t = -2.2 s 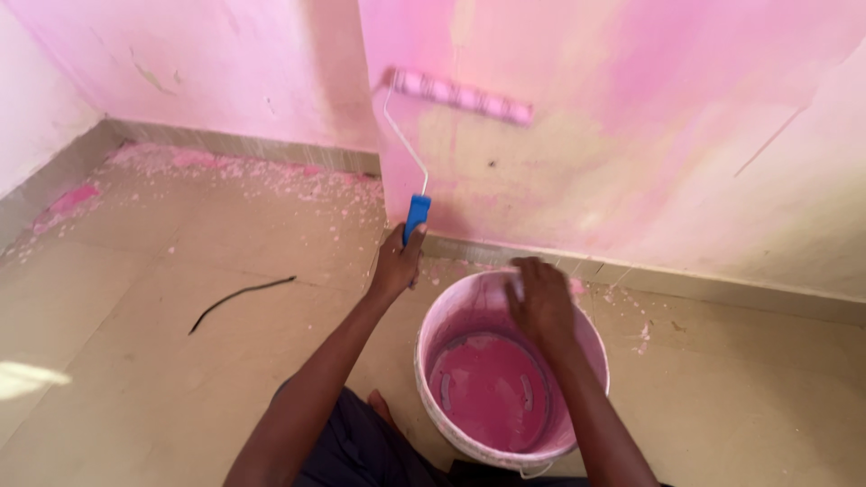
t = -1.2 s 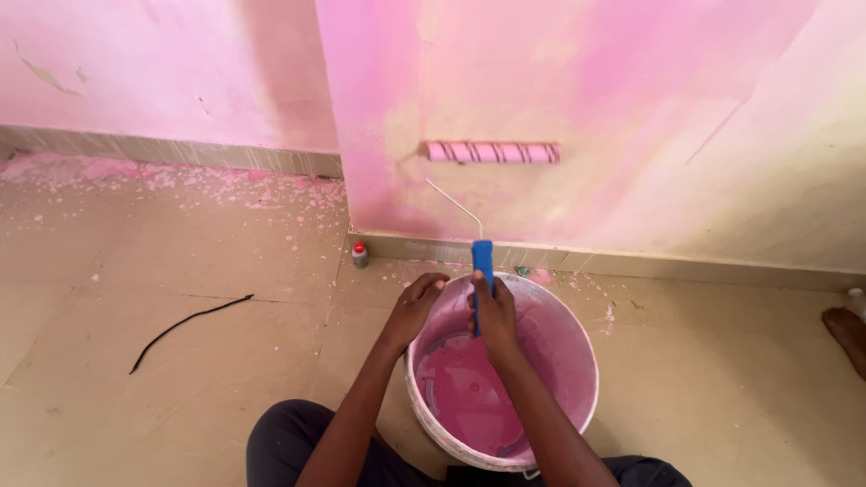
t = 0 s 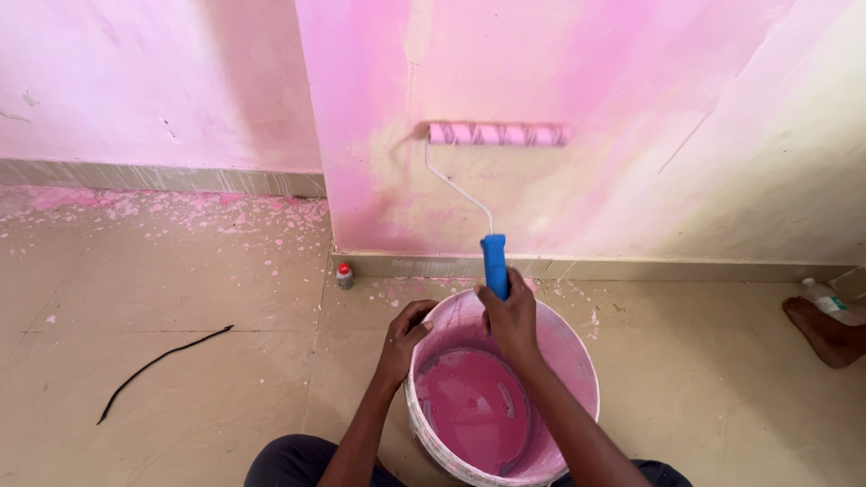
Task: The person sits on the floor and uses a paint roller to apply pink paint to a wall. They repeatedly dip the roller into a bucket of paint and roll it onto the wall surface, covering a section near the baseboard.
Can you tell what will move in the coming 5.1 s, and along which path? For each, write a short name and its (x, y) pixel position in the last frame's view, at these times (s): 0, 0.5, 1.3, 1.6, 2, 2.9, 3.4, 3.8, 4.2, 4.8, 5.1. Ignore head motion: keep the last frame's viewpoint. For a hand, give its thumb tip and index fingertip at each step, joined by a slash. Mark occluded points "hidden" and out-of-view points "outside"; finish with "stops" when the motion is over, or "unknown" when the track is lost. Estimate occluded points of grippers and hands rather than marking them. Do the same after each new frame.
paint roller with blue handle: (494, 248) (545, 180) (563, 127) (590, 20) (556, 60) (548, 40) (489, 257) (487, 269) (481, 261) (476, 247) (496, 208)
right hand: (476, 285)/(486, 278) (552, 214)/(515, 205) (553, 141)/(541, 157) outside/(585, 2) (541, 77)/(535, 103) (531, 58)/(529, 88) (481, 266)/(479, 281) (480, 282)/(482, 294) (481, 257)/(482, 262) (472, 234)/(471, 247) (507, 188)/(496, 203)

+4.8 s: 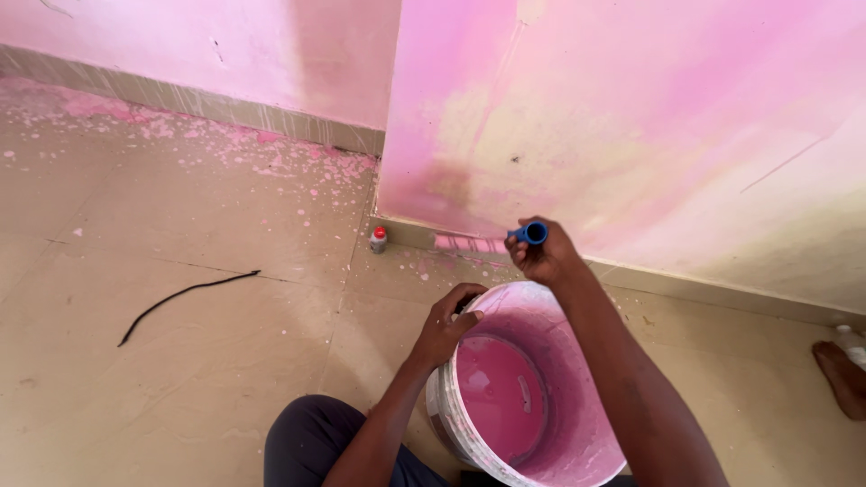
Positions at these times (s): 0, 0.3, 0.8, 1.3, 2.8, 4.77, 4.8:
paint roller with blue handle: (522, 234) (564, 198) (768, 39) outside (616, 343) (619, 316) (626, 312)
white bucket of pink paint: (528, 387) (534, 388) (534, 379) (534, 378) (509, 389) (502, 376) (502, 376)
left hand: (479, 317)/(484, 294) (479, 316)/(484, 294) (477, 314)/(482, 290) (477, 313)/(482, 290) (459, 323)/(463, 297) (389, 316)/(404, 320) (391, 316)/(406, 319)
right hand: (522, 219)/(518, 232) (582, 179)/(564, 193) outside/(810, 32) outside (616, 348)/(615, 360) (620, 320)/(609, 333) (626, 317)/(614, 331)

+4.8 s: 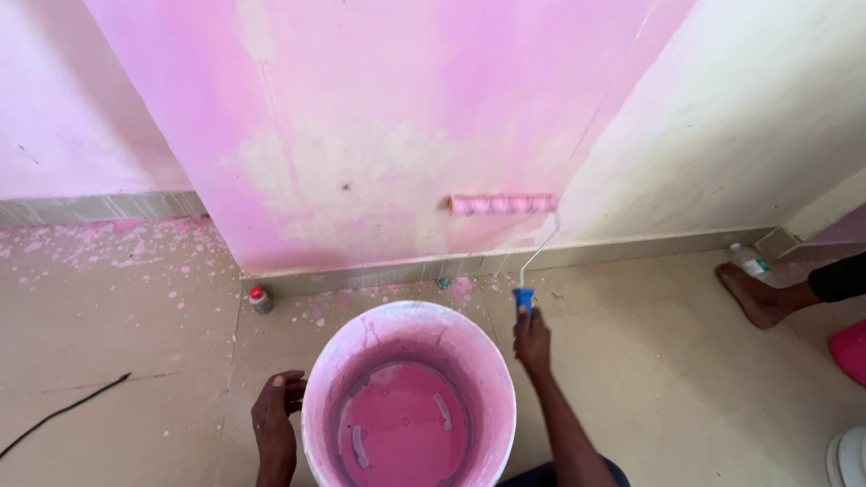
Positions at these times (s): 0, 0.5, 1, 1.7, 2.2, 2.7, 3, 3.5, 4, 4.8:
paint roller with blue handle: (524, 298) outside (592, 126) (563, 174) outside (488, 290) (497, 278) (635, 2) (580, 138) (509, 323)
left hand: (277, 378)/(301, 375) (279, 378)/(303, 376) (279, 378)/(303, 374) (304, 397)/(324, 353) stops
right hand: (522, 303)/(520, 318) outside/(689, 28) (583, 147)/(577, 159) (553, 190)/(556, 201) (624, 26)/(627, 43) (478, 302)/(487, 308) (487, 290)/(493, 297) (608, 29)/(611, 50) (564, 155)/(570, 164) (503, 330)/(515, 338)

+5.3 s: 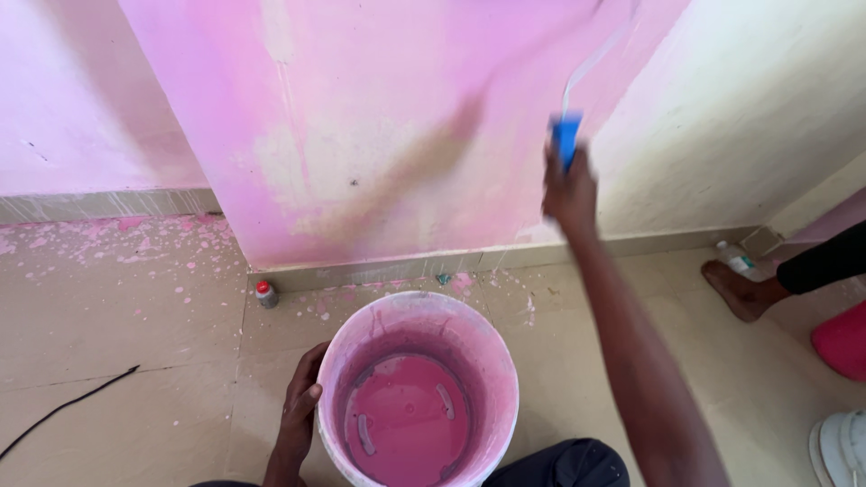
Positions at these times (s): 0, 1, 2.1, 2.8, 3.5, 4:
paint roller with blue handle: (566, 130) (494, 310) hidden (492, 318) outside (715, 75)
right hand: (552, 149)/(560, 158) (480, 326)/(499, 327) (480, 10)/(489, 15) (482, 334)/(494, 336) outside/(706, 29) (684, 82)/(686, 102)

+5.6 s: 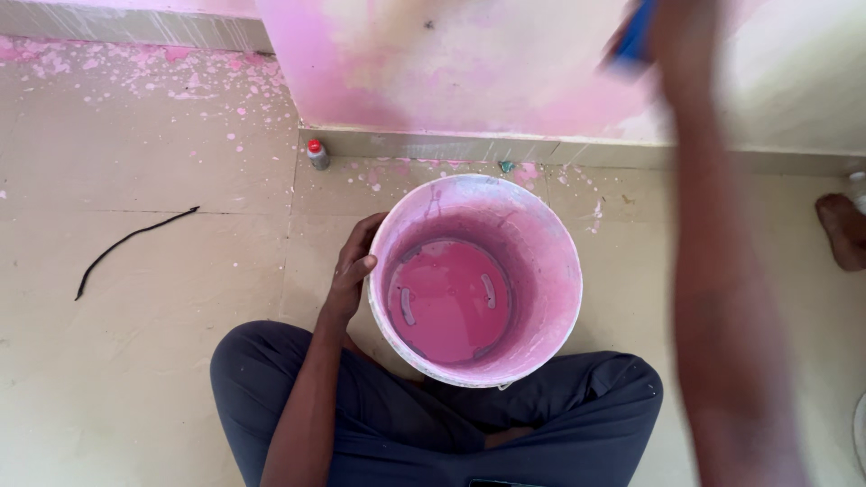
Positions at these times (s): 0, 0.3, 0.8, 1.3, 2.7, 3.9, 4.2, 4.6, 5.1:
paint roller with blue handle: hidden (529, 131) (627, 26) (662, 26) (657, 431) (500, 343) (486, 319) (498, 337) (481, 327)
white bucket of pink paint: (475, 280) (475, 281) (484, 299) (490, 359) (455, 329) (467, 343) (457, 325) stops
left hand: (373, 259)/(386, 216) (385, 259)/(388, 210) (399, 286)/(405, 220) (401, 342)/(431, 262) (388, 328)/(392, 245) (406, 382)/(426, 290) (393, 359)/(407, 277) (371, 337)/(367, 256) (374, 343)/(376, 262)

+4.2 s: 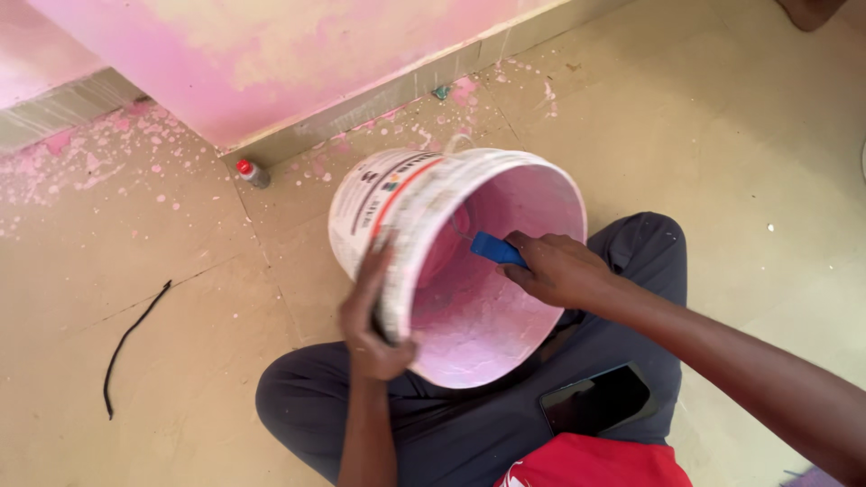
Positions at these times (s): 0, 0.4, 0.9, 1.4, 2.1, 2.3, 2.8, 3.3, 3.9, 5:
paint roller with blue handle: (487, 246) (506, 257) (486, 255) (499, 259) (476, 252) (497, 235) (628, 183) (499, 10) (490, 69) (470, 112)
white bucket of pink paint: (460, 265) (452, 259) (455, 265) (441, 254) (441, 248) (442, 254) (465, 264) (447, 255) (450, 248) (451, 248)
left hand: (417, 326)/(391, 245) (385, 317)/(343, 244) (391, 321)/(355, 246) (356, 315)/(317, 240) (368, 308)/(327, 231) (363, 305)/(325, 231) (357, 281)/(349, 218) (343, 272)/(336, 215) (346, 268)/(341, 210) (349, 265)/(343, 208)
right hand: (504, 272)/(510, 253) (520, 282)/(518, 258) (507, 283)/(503, 253) (553, 272)/(524, 238) (517, 259)/(512, 247) (545, 249)/(529, 229) (636, 228)/(613, 212) (497, 41)/(490, 54) (486, 81)/(485, 100) (461, 121)/(464, 136)

